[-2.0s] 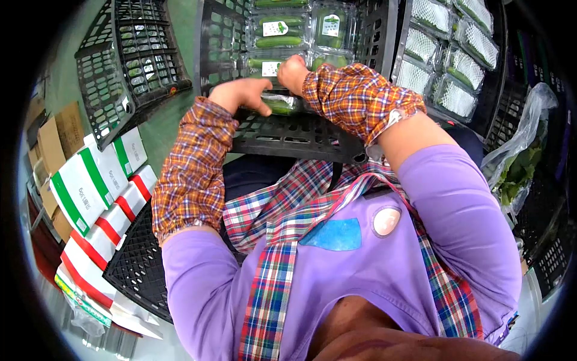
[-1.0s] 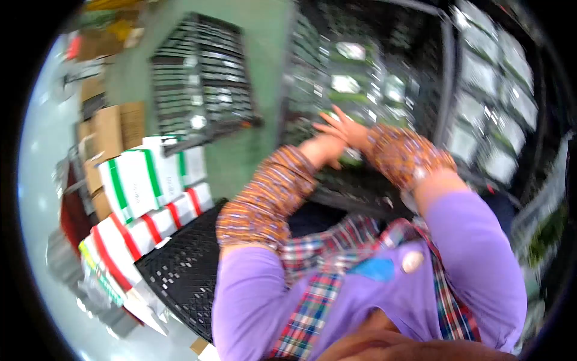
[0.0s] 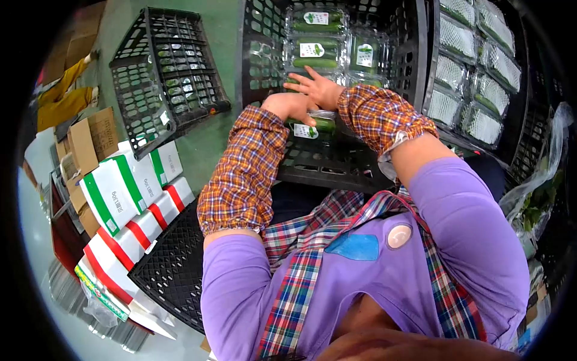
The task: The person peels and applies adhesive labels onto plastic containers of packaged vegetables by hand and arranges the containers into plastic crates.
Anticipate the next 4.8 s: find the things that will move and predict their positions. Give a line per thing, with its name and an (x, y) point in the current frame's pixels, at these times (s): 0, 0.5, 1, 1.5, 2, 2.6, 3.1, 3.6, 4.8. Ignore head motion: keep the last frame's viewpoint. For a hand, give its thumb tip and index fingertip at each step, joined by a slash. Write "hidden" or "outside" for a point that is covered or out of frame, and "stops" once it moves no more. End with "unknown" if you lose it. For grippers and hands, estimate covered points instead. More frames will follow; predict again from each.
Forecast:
left hand: (313, 125)/(312, 113) (316, 121)/(301, 107) (319, 120)/(300, 108) (319, 119)/(295, 104) (310, 120)/(295, 96) (309, 111)/(294, 108) (308, 111)/(297, 111) (307, 106)/(297, 109) (311, 94)/(309, 78)
right hand: (314, 106)/(293, 98) (319, 100)/(290, 95) (328, 107)/(292, 93) (326, 105)/(293, 92) (323, 120)/(326, 116) (324, 124)/(325, 120) (324, 125)/(320, 117) (321, 117)/(320, 113) (328, 92)/(329, 91)

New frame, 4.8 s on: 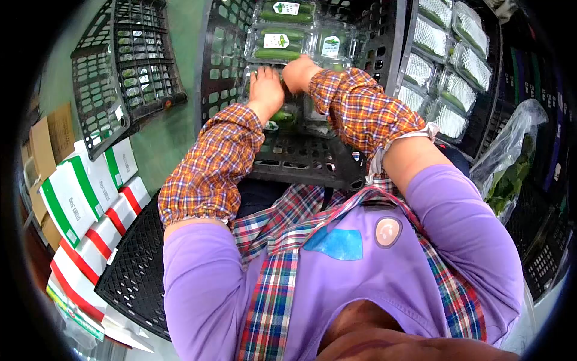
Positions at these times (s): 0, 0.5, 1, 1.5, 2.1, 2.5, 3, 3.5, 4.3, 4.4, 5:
clear cucumber container: (279, 118) (274, 120) (267, 97) (320, 37) (368, 30) (373, 35) (361, 38) (354, 31) (251, 75) (248, 91) (244, 115)
left hand: (275, 84)/(273, 67) (281, 110)/(277, 92) (265, 107)/(264, 88) (258, 30)/(251, 22) (289, 8)/outside (291, 25)/(280, 8) (278, 48)/(271, 28) (307, 7)/outside (254, 64)/(258, 49) (252, 82)/(255, 65) (284, 83)/(277, 61)
right hand: (292, 82)/(294, 81) (293, 77)/(292, 74) (302, 48)/(299, 32) (330, 41)/(326, 21) (391, 42)/(372, 27) (393, 46)/(380, 32) (384, 47)/(375, 33) (368, 40)/(364, 20) (354, 43)/(354, 23) (351, 43)/(350, 25) (372, 49)/(368, 41)

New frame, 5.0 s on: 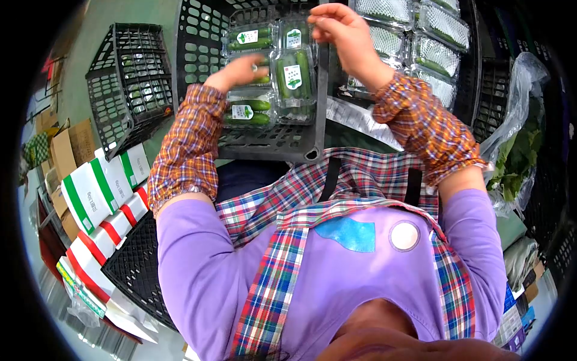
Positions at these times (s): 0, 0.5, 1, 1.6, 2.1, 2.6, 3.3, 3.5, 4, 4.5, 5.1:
clear cucumber container: (294, 77) (284, 80) (278, 95) (278, 100) stops
strip of white adhesive labels: (359, 119) (359, 119) (328, 111) (360, 116) (428, 117) (440, 122) (422, 108) (430, 114) (446, 143) (444, 129) (451, 119)
left hand: (269, 74)/(263, 57) (284, 74)/(280, 46) (286, 83)/(284, 67) (268, 24)/(273, 24) (397, 107)/(391, 99) (398, 93)/(391, 89) (139, 121)/(124, 124) (136, 68)/(127, 69) (427, 98)/(419, 87) (419, 97)/(412, 91) (381, 24)/(371, 16)
right hand: (318, 17)/(314, 12) (363, 143)/(361, 139) (334, 114)/(336, 102) (359, 126)/(357, 121) (401, 106)/(392, 88) (408, 94)/(417, 102) (420, 85)/(412, 77) (424, 91)/(421, 93) (426, 100)/(428, 106) (419, 95)/(430, 108) (417, 98)/(421, 103)

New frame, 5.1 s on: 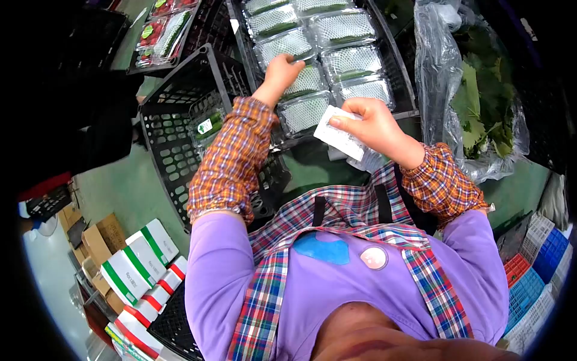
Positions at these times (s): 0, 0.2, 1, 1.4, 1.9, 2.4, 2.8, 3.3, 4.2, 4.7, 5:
clear cucumber container: (284, 47) (286, 47) (304, 86) (328, 115) (331, 119) (331, 118) (334, 125) (194, 130) (212, 151) (216, 155) (212, 153)
strip of white adhesive labels: (343, 135) (343, 138) (356, 125) (351, 130) (349, 123) (349, 126) (349, 133) (349, 115) (341, 123) (339, 122) (329, 127)
left hand: (300, 61)/(291, 58) (293, 47)/(278, 36) (302, 78)/(300, 64) (325, 97)/(331, 90) (327, 96)/(331, 94) (327, 95)/(334, 95) (328, 121)/(328, 103) (180, 118)/(184, 106) (213, 168)/(209, 155) (226, 151)/(216, 137) (240, 93)/(245, 91)
right hand: (331, 123)/(344, 123) (333, 125)/(342, 124) (350, 110)/(356, 113) (334, 120)/(351, 117) (333, 116)/(353, 113) (333, 117)/(349, 115) (344, 119)/(355, 119) (346, 100)/(354, 108) (337, 113)/(347, 117) (336, 111)/(343, 117) (327, 118)/(339, 119)

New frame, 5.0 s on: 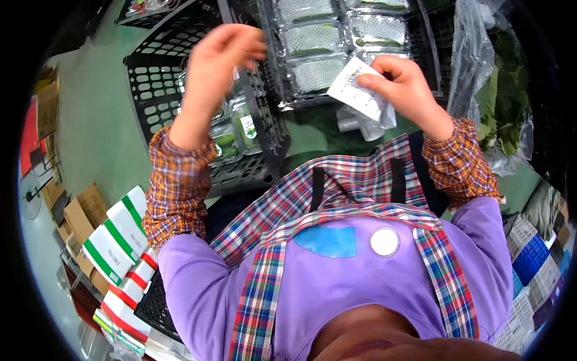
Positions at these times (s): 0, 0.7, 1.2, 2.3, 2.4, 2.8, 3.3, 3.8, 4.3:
clear cucumber container: outside outside outside (368, 62) (370, 60) (374, 60) (366, 46) (181, 48) (225, 67)
strip of white adhesive labels: (359, 90) (376, 91) (388, 61) (388, 76) (389, 79) (393, 80) (408, 78) (406, 73) (394, 80)
left hand: (255, 35)/(260, 35) (362, 77)/(356, 75) outside (353, 53)/(359, 42) (354, 53)/(360, 43) (372, 48)/(367, 46) (357, 41)/(359, 39) (176, 47)/(184, 46) (229, 59)/(214, 51)
right hand: (359, 80)/(371, 84) (367, 76)/(376, 79) (393, 50)/(389, 52) (383, 62)/(391, 67) (380, 62)/(391, 69) (381, 59)/(392, 65) (406, 65)/(418, 75) (405, 54)/(416, 67) (390, 64)/(401, 76)

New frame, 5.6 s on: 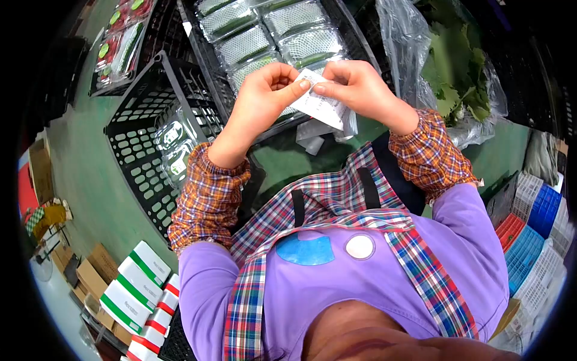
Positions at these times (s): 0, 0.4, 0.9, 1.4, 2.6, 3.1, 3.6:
clear cucumber container: (311, 47) (311, 47) (311, 47) (306, 46) (284, 45) (312, 87) (317, 87)
strip of white adhesive labels: (320, 103) (325, 101) (327, 102) (356, 53) (340, 73) (333, 88) (339, 95)
left hand: (307, 84)/(302, 81) (313, 88)/(309, 82) (308, 88)/(300, 84) (309, 55)/(291, 38) (274, 48)/(275, 36) (297, 71)/(312, 73) (319, 89)/(319, 75)
right hand: (317, 89)/(327, 88) (317, 82)/(323, 82) (318, 83)/(325, 83) (361, 37)/(354, 39) (341, 58)/(345, 63) (320, 78)/(334, 78) (328, 81)/(341, 78)

